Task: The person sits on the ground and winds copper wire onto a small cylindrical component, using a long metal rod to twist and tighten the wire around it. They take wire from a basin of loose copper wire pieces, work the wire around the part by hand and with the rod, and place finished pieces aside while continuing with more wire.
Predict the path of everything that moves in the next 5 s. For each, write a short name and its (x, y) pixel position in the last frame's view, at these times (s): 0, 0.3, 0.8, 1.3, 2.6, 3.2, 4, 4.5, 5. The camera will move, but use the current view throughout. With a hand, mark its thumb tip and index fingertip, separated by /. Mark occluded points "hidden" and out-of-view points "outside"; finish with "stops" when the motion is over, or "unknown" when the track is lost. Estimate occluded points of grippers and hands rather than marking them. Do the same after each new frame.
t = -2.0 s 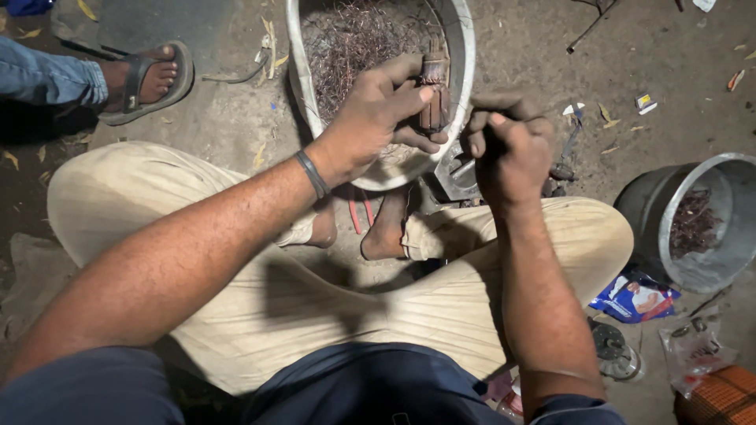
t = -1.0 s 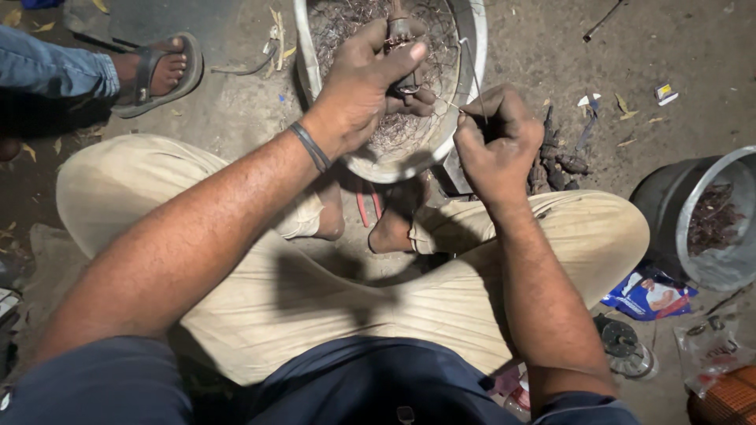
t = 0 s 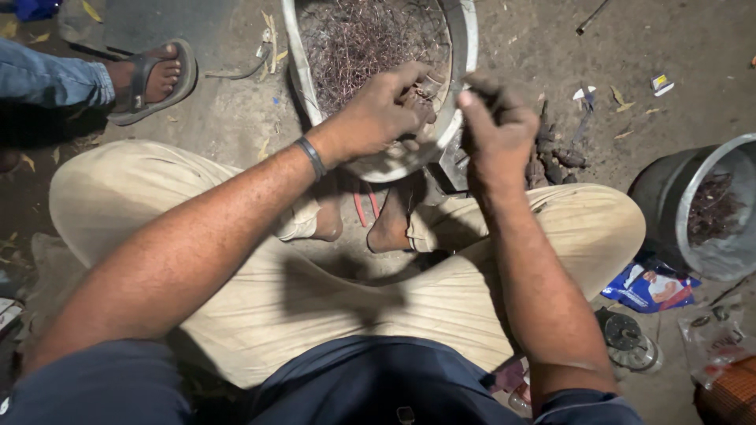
small cylindrical motor armature: (418, 104) (429, 101) (392, 50) (391, 59) (336, 20) (379, 61) (391, 94) (390, 93) (392, 88)
long thin hooked metal rod: (526, 72) (518, 68) (521, 57) hidden hidden hidden hidden hidden hidden
left hand: (423, 119)/(445, 78) (438, 128)/(447, 63) (386, 47)/(399, 22) (398, 54)/(404, 24) (371, 37)/(346, 1) (394, 69)/(392, 41) (400, 87)/(410, 60) (400, 75)/(415, 69) (392, 117)/(403, 59)
right hand: (466, 96)/(478, 72) (465, 92)/(472, 83) (478, 88)/(475, 79) (446, 106)/(455, 79) (450, 83)/(446, 83) (421, 94)/(421, 80) (418, 104)/(423, 86) (443, 84)/(443, 78) (419, 112)/(418, 100)

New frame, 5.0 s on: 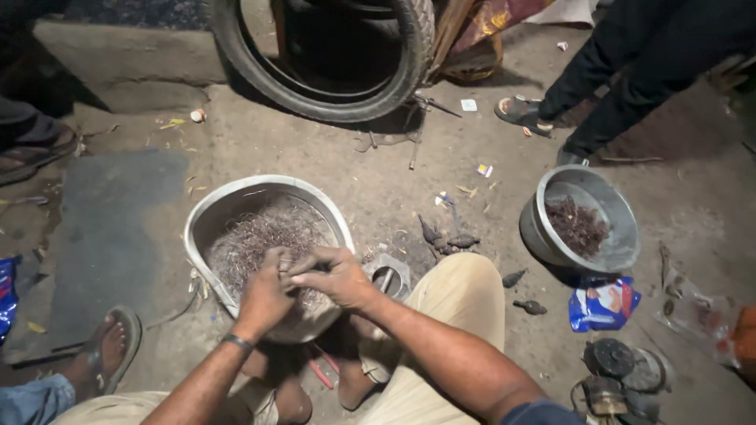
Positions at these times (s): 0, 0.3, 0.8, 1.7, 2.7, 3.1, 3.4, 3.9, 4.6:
small cylindrical motor armature: (285, 272) (267, 272) (263, 278) hidden (288, 283) (282, 272) (278, 274) (266, 266) (272, 274)
long thin hooked metal rod: hidden (256, 244) (258, 245) (299, 229) (308, 218) (311, 213) (303, 220) hidden hidden
left hand: (294, 290)/(284, 250) (266, 289)/(267, 271) (266, 281)/(270, 261) (292, 216)/(282, 209) (301, 290)/(296, 270) (294, 269)/(296, 262) (296, 273)/(293, 258) (284, 261)/(277, 249) (288, 268)/(288, 263)
right hand: (299, 280)/(296, 273) (268, 284)/(270, 268) (269, 281)/(267, 273) (301, 240)/(295, 232) (336, 208)/(331, 199) (301, 245)/(297, 232) (305, 248)/(297, 242) (308, 247)/(300, 243) (344, 218)/(334, 211)

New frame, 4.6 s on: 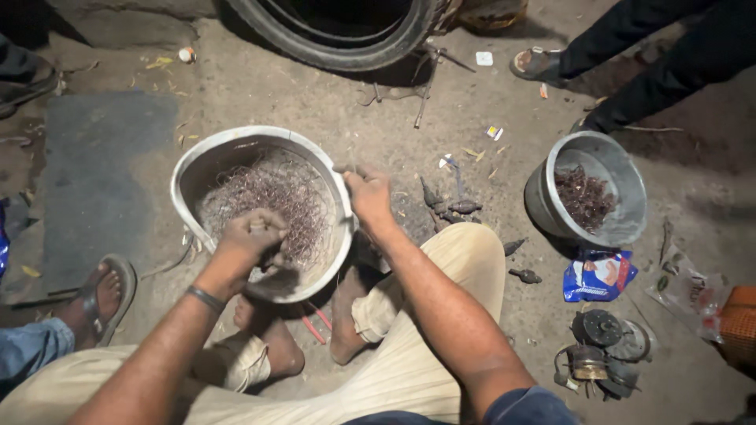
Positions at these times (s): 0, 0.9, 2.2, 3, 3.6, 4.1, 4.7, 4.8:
small cylindrical motor armature: (265, 234) (214, 192) (281, 242) (282, 212) (305, 206) (261, 199) (261, 209) (266, 211)
long thin hooked metal rod: hidden (353, 167) hidden (328, 177) hidden hidden (354, 179) (377, 171)
left hand: (281, 228)/(281, 223) (246, 189)/(232, 200) (299, 246)/(305, 234) (296, 209)/(296, 192) (325, 217)/(324, 204) (274, 189)/(271, 179) (267, 228)/(266, 175) (271, 229)/(270, 179)
right hand: (342, 178)/(332, 170) (349, 190)/(361, 177) (311, 219)/(309, 217) (320, 221)/(315, 210) (331, 186)/(315, 194) (309, 156)/(314, 171) (349, 173)/(335, 172) (341, 186)/(332, 180)

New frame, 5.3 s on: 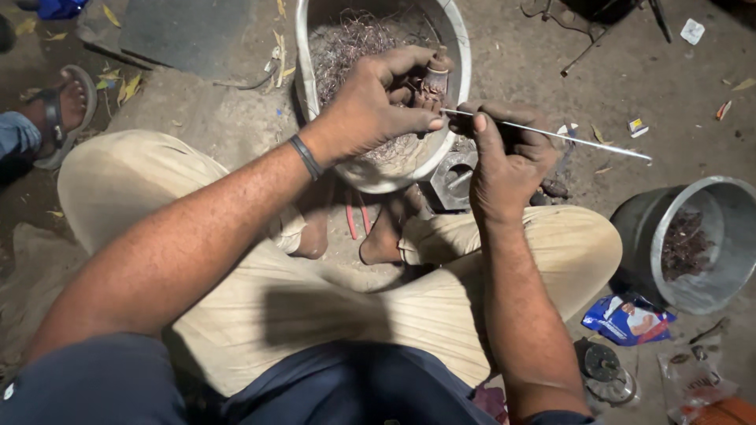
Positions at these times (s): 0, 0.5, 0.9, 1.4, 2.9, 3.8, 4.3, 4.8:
small cylindrical motor armature: (431, 87) (426, 94) (421, 94) (424, 96) (425, 100) (443, 125) (441, 132) (420, 99)
long thin hooked metal rod: (546, 133) (533, 141) (521, 142) (520, 158) (447, 181) (468, 174) (473, 166) (475, 169)
left hand: (435, 126)/(444, 66) (444, 134)/(436, 68) (445, 134)/(430, 68) (436, 127)/(430, 70) (427, 125)/(433, 76) (439, 153)/(470, 109) (430, 142)/(458, 112) (423, 117)/(428, 69)
right hand: (479, 117)/(486, 114) (477, 121)/(487, 127) (469, 122)/(478, 127) (463, 121)/(474, 126) (443, 125)/(449, 109) (438, 127)/(441, 120) (437, 129)/(438, 127) (443, 131)/(439, 128)

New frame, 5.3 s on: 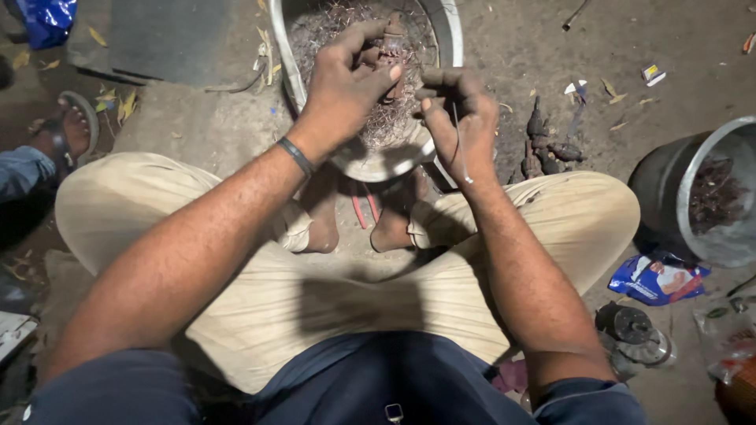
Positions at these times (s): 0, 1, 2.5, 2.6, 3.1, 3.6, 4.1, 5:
small cylindrical motor armature: (391, 59) (334, 83) (389, 54) (391, 62) (399, 61) (399, 72) (397, 75) (382, 68)
long thin hooked metal rod: (458, 132) (324, 148) (513, 107) (510, 104) (493, 105) (505, 109) (509, 110) (455, 148)
left hand: (398, 73)/(394, 29) (323, 108)/(334, 101) (393, 83)/(399, 30) (392, 84)/(402, 31) (409, 96)/(404, 37) (412, 108)/(402, 40) (409, 109)/(399, 50) (402, 103)/(382, 41)
right hand: (424, 99)/(426, 81) (333, 123)/(338, 102) (483, 59)/(461, 68) (467, 75)/(464, 72) (445, 92)/(446, 85) (454, 89)/(462, 87) (452, 92)/(459, 92) (413, 103)/(419, 95)

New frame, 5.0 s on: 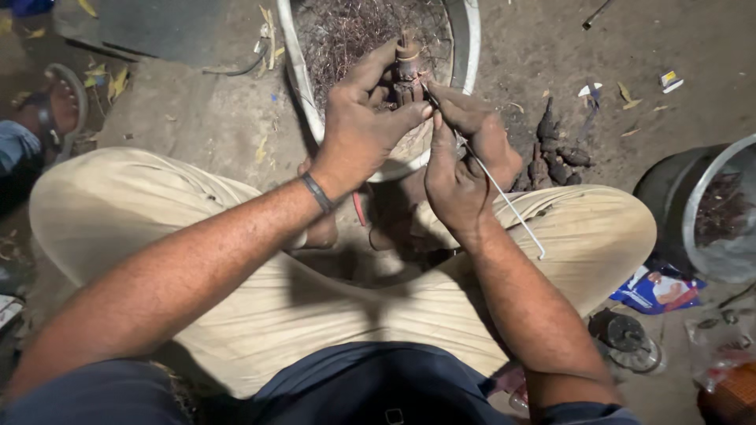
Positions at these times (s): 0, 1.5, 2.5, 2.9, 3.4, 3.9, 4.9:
small cylindrical motor armature: (408, 73) (429, 93) (415, 86) (414, 85) (407, 86) (408, 79) (401, 58)
long thin hooked metal rod: (484, 169) (544, 151) (492, 176) (499, 170) (499, 162) (493, 156) (519, 118)
left hand: (427, 112)/(409, 44) (439, 129)/(434, 63) (430, 122)/(414, 52) (432, 121)/(413, 52) (427, 118)/(405, 50) (423, 117)/(406, 53) (427, 72)/(420, 38)
right hand: (442, 116)/(450, 109) (480, 120)/(488, 121) (455, 126)/(469, 128) (453, 122)/(469, 123) (450, 119)/(458, 121) (444, 115)/(451, 112) (460, 86)/(462, 87)

